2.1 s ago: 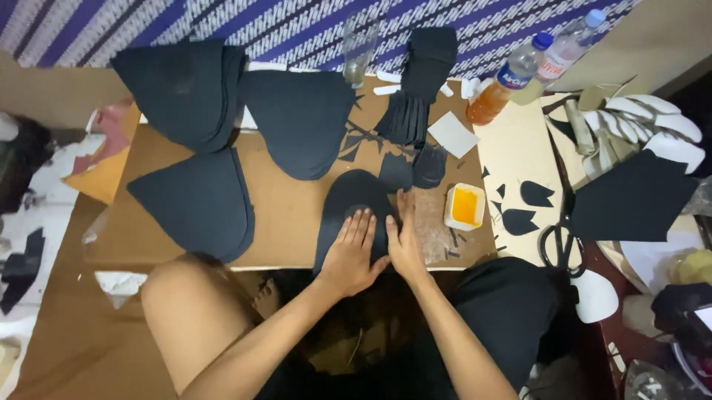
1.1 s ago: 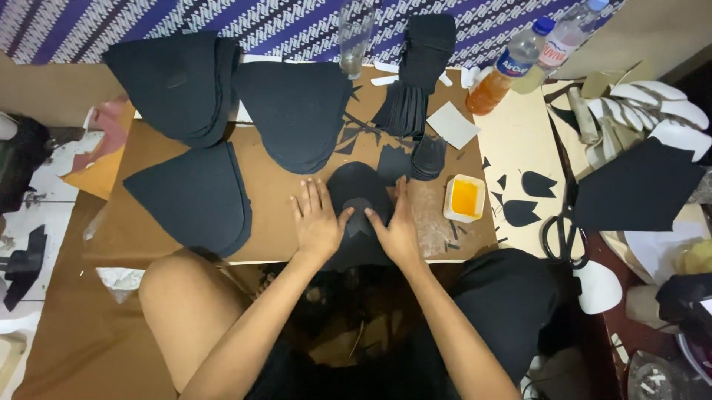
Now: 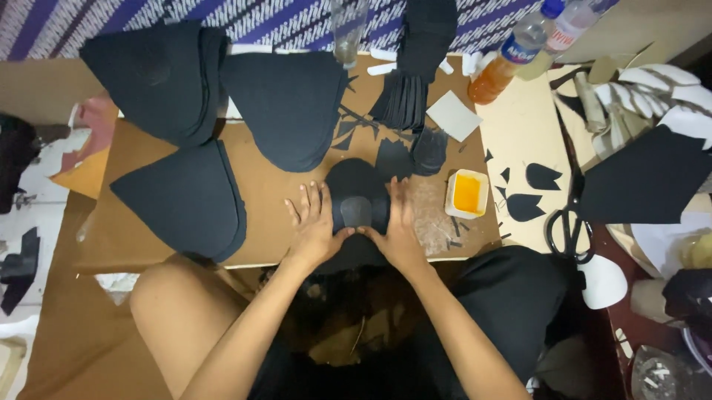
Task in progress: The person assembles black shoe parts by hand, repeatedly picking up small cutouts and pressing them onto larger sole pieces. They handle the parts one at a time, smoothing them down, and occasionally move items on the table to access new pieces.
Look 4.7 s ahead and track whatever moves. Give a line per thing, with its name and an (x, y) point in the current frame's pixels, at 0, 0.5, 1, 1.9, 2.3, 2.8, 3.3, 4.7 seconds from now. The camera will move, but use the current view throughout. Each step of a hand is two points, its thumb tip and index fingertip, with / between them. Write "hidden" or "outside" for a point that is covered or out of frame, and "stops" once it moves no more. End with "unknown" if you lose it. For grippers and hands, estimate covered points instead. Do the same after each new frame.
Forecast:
black shoe panel with attached cutout: (356, 214) (356, 214) (356, 215) (363, 222) (366, 222) (357, 268) outside (151, 99)
black rounded shoe panel: (285, 104) (285, 104) (285, 104) (285, 104) (285, 104) (285, 104) (285, 104) (272, 87)
left hand: (354, 231)/(325, 185) (353, 234)/(315, 202) (351, 217)/(317, 197) (375, 226)/(357, 226) (371, 241)/(357, 236) (356, 251)/(356, 235) (78, 57)/(67, 36) (288, 109)/(241, 97)
right hand: (358, 227)/(395, 175) (371, 233)/(409, 192) (362, 233)/(407, 191) (358, 233)/(382, 222) (365, 229)/(381, 217) (371, 284)/(374, 209) (453, 191)/(461, 163) (441, 193)/(460, 189)

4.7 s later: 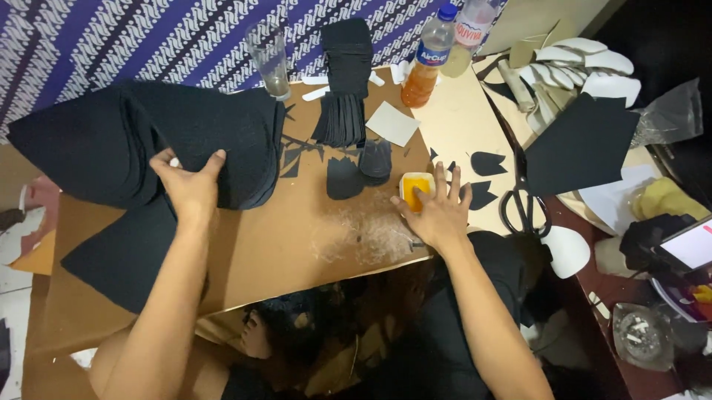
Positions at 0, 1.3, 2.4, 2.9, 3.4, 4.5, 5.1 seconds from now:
black rounded shoe panel: (206, 136) (323, 242) (317, 247) stops
left hand: (225, 153)/(175, 152) (302, 243)/(305, 230) (297, 237)/(293, 220) (295, 239)/(293, 222) (292, 248)/(280, 215) (296, 215)/(297, 202) (286, 247)/(257, 240)
right hand: (393, 202)/(413, 193) (412, 213)/(413, 222) (324, 256)/(309, 239) (322, 265)/(307, 255) (329, 274)/(307, 272) (323, 264)/(302, 249) (318, 263)/(301, 245)

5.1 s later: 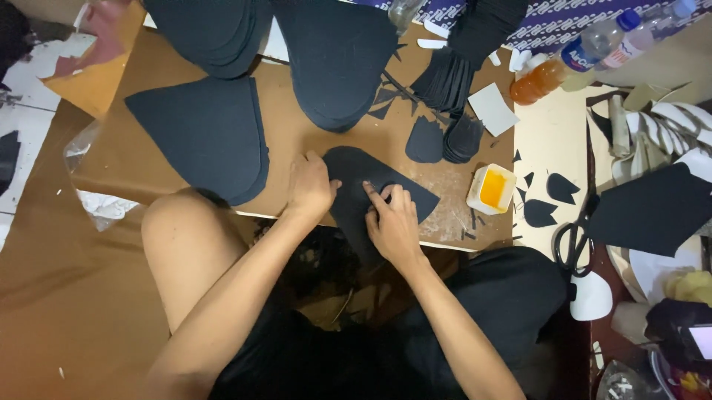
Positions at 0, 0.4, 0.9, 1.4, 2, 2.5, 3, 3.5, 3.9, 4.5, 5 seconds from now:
left hand: (340, 183)/(315, 164) (338, 183)/(315, 160) (336, 160)/(327, 123) (339, 179)/(329, 154) (355, 159)/(347, 139) (351, 177)/(358, 156) (350, 170)/(360, 154) stops
right hand: (375, 212)/(365, 188) (372, 216)/(358, 195) (449, 203)/(452, 195) (480, 193)/(483, 194) (502, 199)/(503, 214) (379, 201)/(377, 176) (378, 195)/(364, 175) (386, 205)/(359, 190) (387, 215)/(361, 204) (390, 214)/(368, 197) (387, 206)/(373, 185)

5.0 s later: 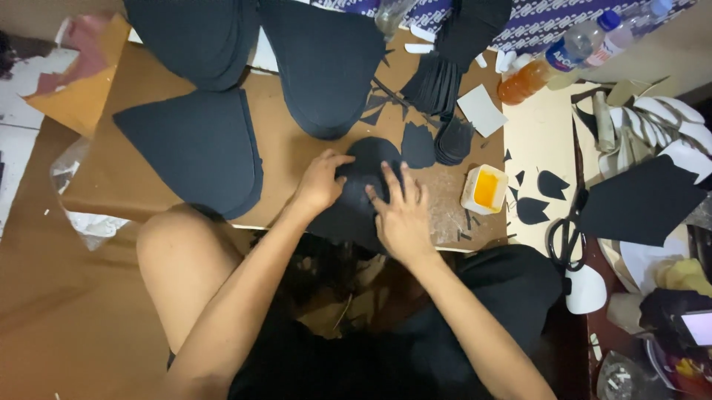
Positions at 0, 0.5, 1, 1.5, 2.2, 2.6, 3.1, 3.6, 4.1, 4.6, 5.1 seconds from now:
small black tulip-shaped cutout: (532, 210) (532, 210) (532, 210) (532, 208) (530, 209) (537, 212) (423, 245) (396, 240) (374, 221) (368, 204) (368, 202)
left hand: (343, 177)/(353, 160) (344, 178)/(353, 161) (342, 177)/(348, 159) (341, 176)/(340, 163) (333, 181)/(335, 170) (365, 167)/(366, 155) (427, 246)/(431, 238) (348, 171)/(349, 174) (330, 182)/(329, 171) (361, 194)/(357, 194) (359, 189)/(350, 193)
right hand: (383, 212)/(368, 191) (377, 223)/(363, 207) (376, 215)/(369, 199) (533, 209)/(565, 185) (528, 225)/(541, 194) (565, 222)/(598, 189) (432, 259)/(451, 209) (411, 249)/(432, 209) (387, 220)/(396, 187) (381, 195)/(399, 174) (386, 186)/(402, 177)

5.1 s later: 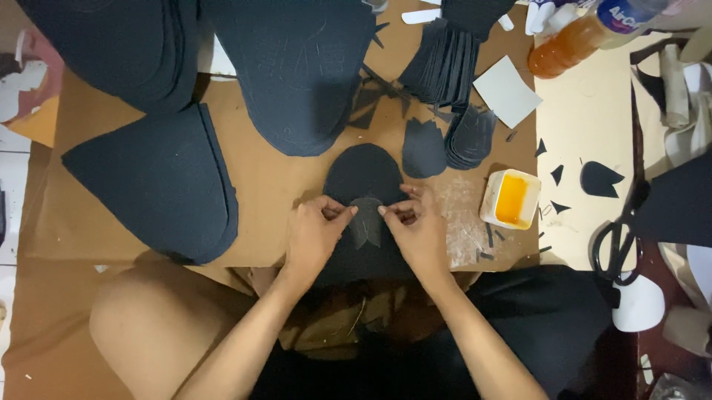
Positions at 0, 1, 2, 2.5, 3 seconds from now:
left hand: (353, 211)/(343, 215) (354, 213)/(346, 215) (352, 211)/(356, 204) (359, 222)/(355, 202) (359, 237)/(354, 207)
right hand: (384, 208)/(404, 192) (383, 206)/(407, 193) (388, 204)/(394, 181) (376, 215)/(378, 184) (373, 227)/(379, 183)

